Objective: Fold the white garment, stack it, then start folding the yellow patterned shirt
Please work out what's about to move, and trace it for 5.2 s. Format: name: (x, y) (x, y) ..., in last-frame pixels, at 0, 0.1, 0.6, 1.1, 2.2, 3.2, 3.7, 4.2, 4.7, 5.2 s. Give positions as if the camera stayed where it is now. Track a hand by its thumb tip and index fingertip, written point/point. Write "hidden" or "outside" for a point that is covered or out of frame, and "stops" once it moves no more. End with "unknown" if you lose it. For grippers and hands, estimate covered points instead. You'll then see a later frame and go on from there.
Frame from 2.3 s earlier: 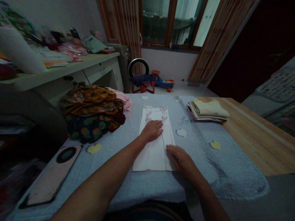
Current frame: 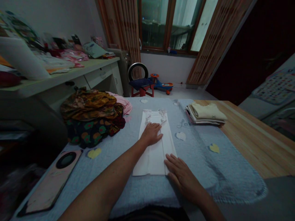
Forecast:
right hand: (169, 175)/(164, 163) (173, 172)/(166, 166) (168, 138)/(164, 131) (168, 151)/(166, 141) (166, 130)/(164, 124) (165, 117)/(165, 115) (164, 119)/(163, 113) (165, 116)/(163, 114) (161, 118)/(162, 113) (164, 115)/(163, 113)

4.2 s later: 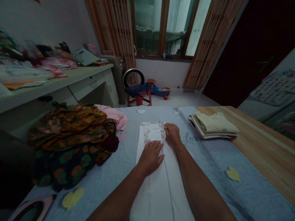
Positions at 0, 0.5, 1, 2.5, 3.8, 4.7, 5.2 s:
left hand: (163, 156)/(165, 146) (163, 156)/(165, 146) (163, 156)/(165, 145) (164, 156)/(165, 145) (148, 145)/(152, 137) (148, 146)/(149, 133) (148, 146)/(150, 136)
right hand: (167, 129)/(164, 126) (162, 132)/(163, 126) (165, 129)/(164, 126) (161, 132)/(159, 125) (162, 127)/(158, 124) (153, 131)/(151, 129) (152, 131)/(150, 129)

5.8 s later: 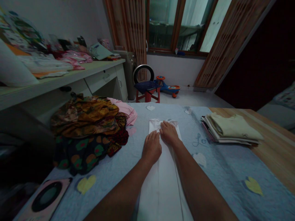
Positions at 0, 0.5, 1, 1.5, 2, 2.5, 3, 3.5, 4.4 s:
left hand: (157, 143)/(160, 133) (156, 143)/(159, 137) (155, 140)/(157, 136) (152, 139)/(154, 138) (152, 139)/(154, 135) (153, 140)/(155, 134) (153, 140)/(156, 134) (151, 139)/(156, 134) (151, 132)/(154, 127)
right hand: (161, 129)/(161, 123) (158, 130)/(154, 129) (159, 129)/(155, 125) (154, 133)/(152, 131) (156, 132)/(153, 127) (157, 131)/(153, 130) (158, 131)/(155, 129) (158, 148)/(157, 136) (155, 149)/(154, 150)

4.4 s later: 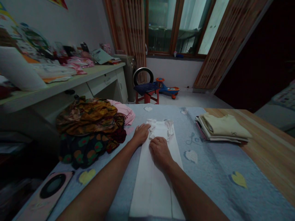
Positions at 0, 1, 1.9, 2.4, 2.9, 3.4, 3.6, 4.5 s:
left hand: (147, 131)/(151, 126) (152, 127)/(153, 123) (150, 127)/(153, 122) (150, 126)/(153, 123) (153, 128)/(155, 124) (156, 130)/(156, 124) (156, 131)/(156, 124) (163, 136)/(168, 130)
right hand: (150, 146)/(149, 148) (148, 146)/(147, 148) (149, 146)/(147, 149) (152, 146)/(149, 146) (175, 136)/(174, 133) (172, 135)/(171, 131) (174, 133)/(172, 128) (173, 130)/(170, 126)

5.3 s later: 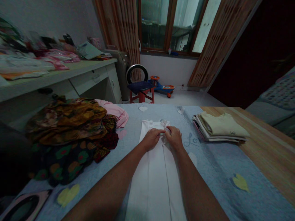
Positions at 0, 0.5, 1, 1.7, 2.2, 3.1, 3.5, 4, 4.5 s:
left hand: (159, 136)/(166, 132) (157, 135)/(165, 131) (158, 135)/(164, 132) (158, 135)/(164, 132) (158, 135)/(164, 132) (158, 136)/(164, 133) (159, 135)/(164, 132) (157, 135)/(163, 131) (158, 135)/(162, 126)

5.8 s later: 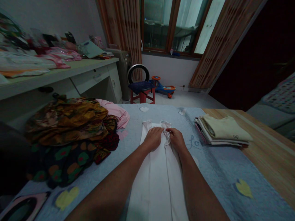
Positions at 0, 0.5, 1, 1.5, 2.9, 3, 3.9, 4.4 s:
right hand: (171, 134)/(165, 131) (167, 133)/(166, 128) (168, 134)/(168, 125) (169, 134)/(167, 127) stops

